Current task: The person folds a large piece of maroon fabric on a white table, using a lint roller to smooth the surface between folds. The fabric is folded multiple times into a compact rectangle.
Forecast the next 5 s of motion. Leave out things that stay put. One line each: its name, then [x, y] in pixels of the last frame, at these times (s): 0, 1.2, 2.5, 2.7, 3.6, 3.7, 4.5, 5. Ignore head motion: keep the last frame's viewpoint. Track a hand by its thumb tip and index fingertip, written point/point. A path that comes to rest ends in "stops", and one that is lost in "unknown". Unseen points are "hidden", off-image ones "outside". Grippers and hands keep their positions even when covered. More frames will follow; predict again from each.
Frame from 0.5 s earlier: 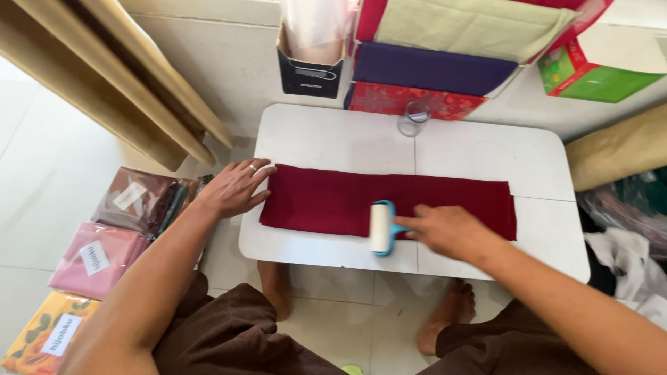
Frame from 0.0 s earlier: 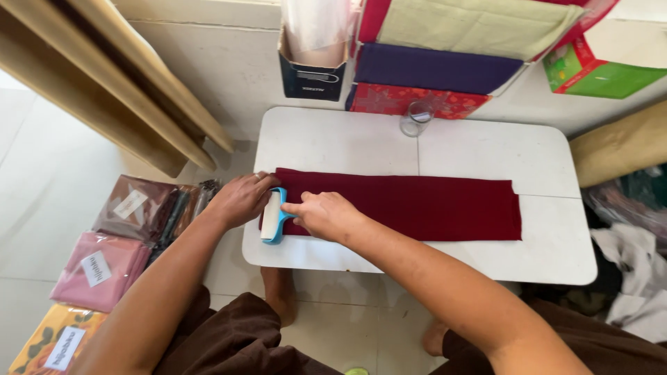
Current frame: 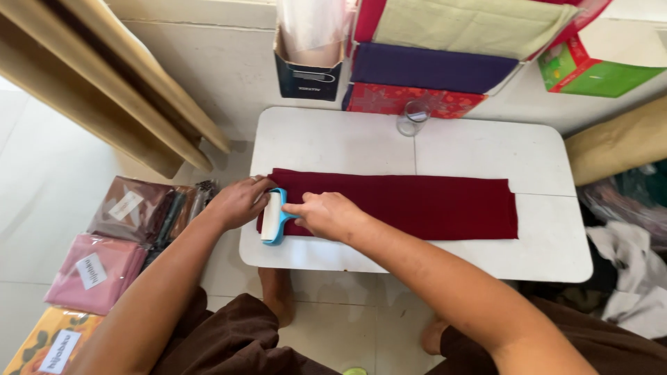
maroon fabric: [391, 205] [391, 205] [391, 205] [391, 205] [391, 203] [393, 203] [403, 194] [425, 198]
blue lint roller: [278, 216] [496, 215] outside [633, 8] [609, 54] stops
left hand: [266, 198]/[272, 188] [287, 210]/[291, 188] [290, 193]/[292, 178] [289, 189]/[292, 176] [294, 195]/[298, 177] [291, 192]/[296, 172] [405, 190]/[393, 158] [464, 185]/[437, 165]
right hand: [298, 222]/[282, 209] [531, 219]/[524, 218] outside outside [498, 186]/[518, 194] [494, 190]/[513, 196] [491, 180]/[494, 178] [532, 150]/[536, 147]

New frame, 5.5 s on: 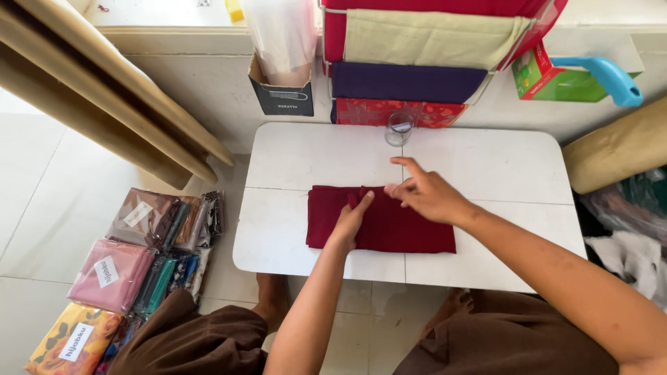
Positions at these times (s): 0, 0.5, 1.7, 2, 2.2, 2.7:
blue lint roller: [594, 69] [594, 69] [594, 69] [594, 69] [607, 41] [424, 203]
left hand: [378, 187]/[366, 198] [338, 194]/[335, 191] [350, 197]/[350, 164] [337, 174]/[333, 152] [348, 204]/[346, 185] [339, 236]/[345, 208]
right hand: [390, 192]/[391, 162] [437, 170]/[438, 152] [504, 117]/[519, 93] [576, 56]/[659, 7] [610, 49]/[660, 1] [455, 210]/[452, 197]

